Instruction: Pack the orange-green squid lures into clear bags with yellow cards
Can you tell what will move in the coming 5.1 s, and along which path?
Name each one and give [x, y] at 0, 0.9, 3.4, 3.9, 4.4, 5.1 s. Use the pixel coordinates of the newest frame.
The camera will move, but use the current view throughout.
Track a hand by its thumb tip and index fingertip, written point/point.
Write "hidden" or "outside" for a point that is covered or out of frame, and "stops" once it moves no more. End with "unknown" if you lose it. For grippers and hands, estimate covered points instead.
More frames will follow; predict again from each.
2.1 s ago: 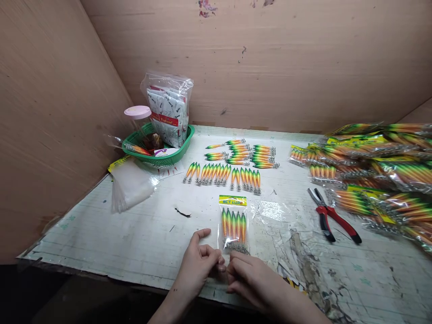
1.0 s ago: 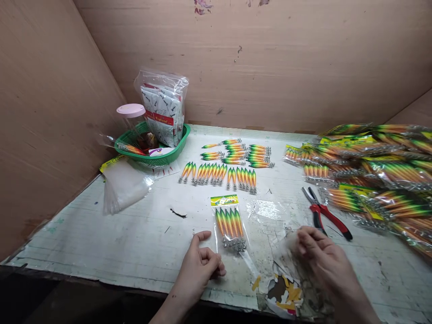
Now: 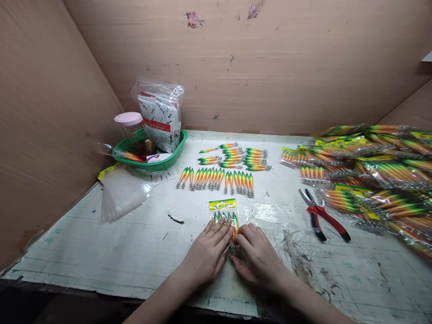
clear lure bag with yellow card: hidden hidden hidden hidden [121, 191] [207, 197]
left hand: [223, 251]/[236, 229] [214, 267]/[223, 273] [119, 190]/[107, 192] unknown
right hand: [237, 252]/[233, 244] [253, 266]/[245, 271] unknown

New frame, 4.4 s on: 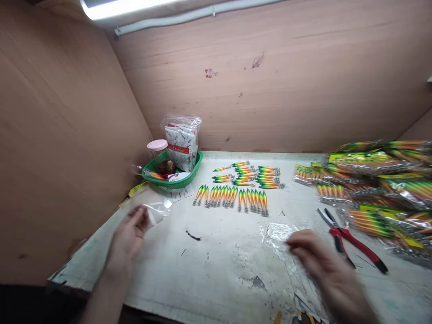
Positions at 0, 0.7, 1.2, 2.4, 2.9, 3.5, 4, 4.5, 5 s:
clear lure bag with yellow card: [150, 205] [222, 213] [233, 216] [234, 216] [232, 216] [230, 215] [233, 217] [241, 220] [232, 226]
pair of orange-green squid lures: [263, 202] [263, 200] [268, 201] [231, 219] [235, 218] [236, 214] [237, 211] [240, 217] [229, 225]
left hand: [145, 213]/[147, 208] [227, 207]/[224, 207] [232, 216]/[231, 213] [237, 216]/[245, 217] [229, 213]/[244, 213] [232, 215]/[247, 217] [236, 217]/[252, 218] [234, 216]/[248, 215] [227, 212]/[236, 209]
right hand: [293, 260]/[284, 241] [265, 212]/[261, 209] [269, 212]/[268, 212] [256, 241]/[242, 226] [254, 238]/[244, 223] [253, 233]/[249, 233] [253, 234]/[248, 232] [260, 221]/[259, 214] [257, 226]/[258, 217]

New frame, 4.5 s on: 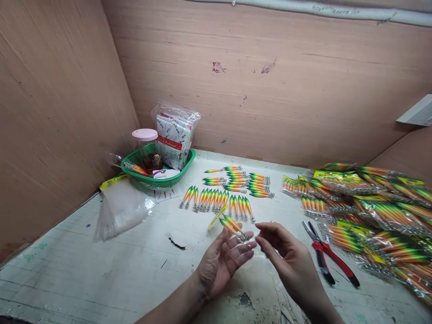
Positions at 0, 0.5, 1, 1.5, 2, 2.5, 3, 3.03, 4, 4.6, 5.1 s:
clear lure bag with yellow card: [235, 232] [223, 239] [222, 237] [214, 232] [222, 235] [223, 237] [222, 237] [222, 238] [220, 235] [218, 234] [218, 233]
pair of orange-green squid lures: [233, 228] [219, 236] [220, 237] [212, 232] [216, 235] [219, 238] [218, 238] [217, 238] [215, 238] stops
orange-green squid lure: [249, 208] [249, 208] [249, 208] [251, 207] [243, 251] [229, 236] [224, 233] [224, 234] [222, 234] [220, 234] [219, 232]
orange-green squid lure: [244, 207] [244, 207] [244, 207] [244, 207] [244, 207] [244, 207] [244, 207] [244, 207] [231, 231] [226, 229] [225, 227]
orange-green squid lure: [241, 207] [241, 207] [241, 207] [241, 207] [241, 207] [241, 207] [241, 207] [241, 207] [241, 207] [241, 207] [265, 270]
left hand: [228, 227]/[242, 227] [219, 222]/[229, 219] [219, 223]/[227, 217] [211, 216]/[218, 212] [216, 220]/[226, 219] [219, 221]/[231, 221] [222, 223]/[229, 221] [222, 223]/[228, 221] [225, 225]/[229, 225] [222, 224]/[226, 221] [222, 223]/[225, 221]
right hand: [259, 237]/[256, 228] [255, 242]/[256, 231] [251, 245]/[248, 242] [252, 218]/[248, 217] [260, 281]/[249, 279] [254, 258]/[243, 255] [259, 218]/[257, 220] [256, 218]/[254, 218] [250, 255]/[242, 255] [247, 216]/[246, 213] [301, 315]/[292, 300]

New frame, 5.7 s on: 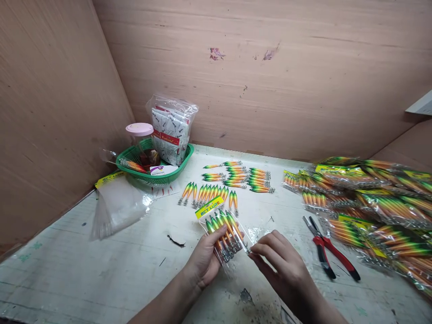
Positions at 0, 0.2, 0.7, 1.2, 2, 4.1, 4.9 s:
clear lure bag with yellow card: [222, 233] [225, 234] [229, 255] [229, 250] [229, 249] [332, 190] hidden
pair of orange-green squid lures: [215, 238] [219, 241] [222, 255] [222, 251] [221, 254] hidden hidden
orange-green squid lure: [223, 235] [226, 237] [229, 253] [229, 249] [228, 252] hidden hidden
orange-green squid lure: [229, 231] [232, 233] [234, 252] [235, 248] [234, 251] hidden hidden
orange-green squid lure: [236, 229] [238, 230] [240, 251] [240, 247] [240, 249] hidden hidden
left hand: [228, 224]/[233, 223] [232, 228]/[237, 228] [237, 293]/[204, 245] [233, 282]/[205, 243] [210, 292]/[218, 257] unknown
right hand: [256, 252]/[252, 256] [254, 249]/[249, 250] [251, 282]/[251, 292] [230, 297]/[229, 305] [289, 276]/[275, 259] [372, 189]/[372, 199] [285, 241]/[284, 237]

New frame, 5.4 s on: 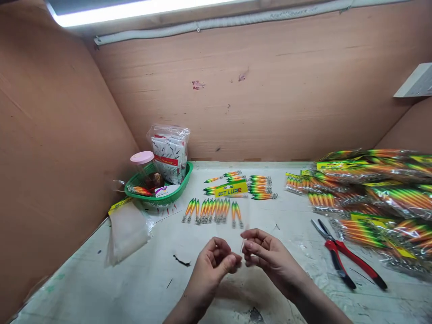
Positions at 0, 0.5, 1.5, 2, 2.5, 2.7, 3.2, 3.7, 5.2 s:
clear lure bag with yellow card: [231, 216] [200, 222] [212, 218] [209, 222] [207, 218] [206, 218] [209, 224] stops
orange-green squid lure: [239, 213] [237, 211] [223, 232] [217, 224] [215, 223] [213, 222] [219, 232] [212, 235] [203, 230]
orange-green squid lure: [234, 213] [234, 213] [234, 213] [234, 213] [234, 213] [234, 213] [234, 213] [234, 213] [217, 235]
left hand: [232, 248]/[224, 245] [206, 217]/[202, 216] [219, 225]/[217, 222] [219, 223]/[221, 222] [216, 223]/[218, 221] [216, 222]/[217, 221] [200, 218]/[213, 213] [206, 220]/[218, 214] [203, 216]/[214, 212]
right hand: [245, 243]/[240, 240] [242, 223]/[239, 222] [240, 251]/[227, 247] [239, 243]/[231, 239] [227, 273]/[229, 284] [235, 277]/[233, 280] [237, 240]/[230, 234] [223, 241]/[216, 235] [231, 252]/[219, 249]

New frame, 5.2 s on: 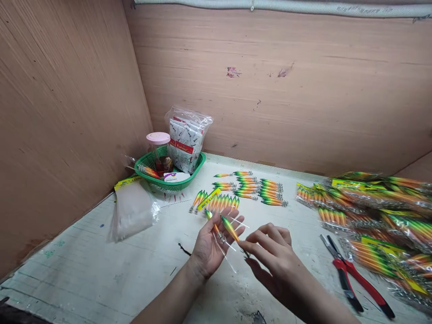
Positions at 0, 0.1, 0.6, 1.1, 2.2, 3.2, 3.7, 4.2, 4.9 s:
clear lure bag with yellow card: [223, 223] [223, 223] [218, 220] [219, 221] [212, 216] [214, 221] [221, 225] [220, 226] [224, 225]
orange-green squid lure: [215, 225] [215, 225] [213, 222] [214, 224] [206, 218] [208, 223] [215, 227] [212, 228] [217, 231]
orange-green squid lure: [232, 233] [229, 226] [219, 214] [218, 220] [211, 216] [213, 219] [219, 224] [216, 225] [221, 228]
bunch of orange-green squid lures: [234, 202] [234, 202] [234, 202] [234, 202] [234, 202] [274, 253] [232, 230] [230, 227] [231, 225]
left hand: [218, 211]/[229, 208] [220, 211]/[231, 210] [218, 211]/[226, 206] [212, 210]/[221, 202] [206, 206]/[211, 199] [213, 208]/[218, 205] [222, 213]/[229, 212] [218, 211]/[226, 211] [226, 217]/[234, 217]
right hand: [250, 254]/[238, 249] [248, 245]/[235, 240] [258, 211]/[254, 209] [240, 234]/[237, 240] [244, 216]/[242, 216] [302, 288]/[296, 283] [254, 244]/[245, 249] [249, 247]/[245, 250] [247, 241]/[247, 250]

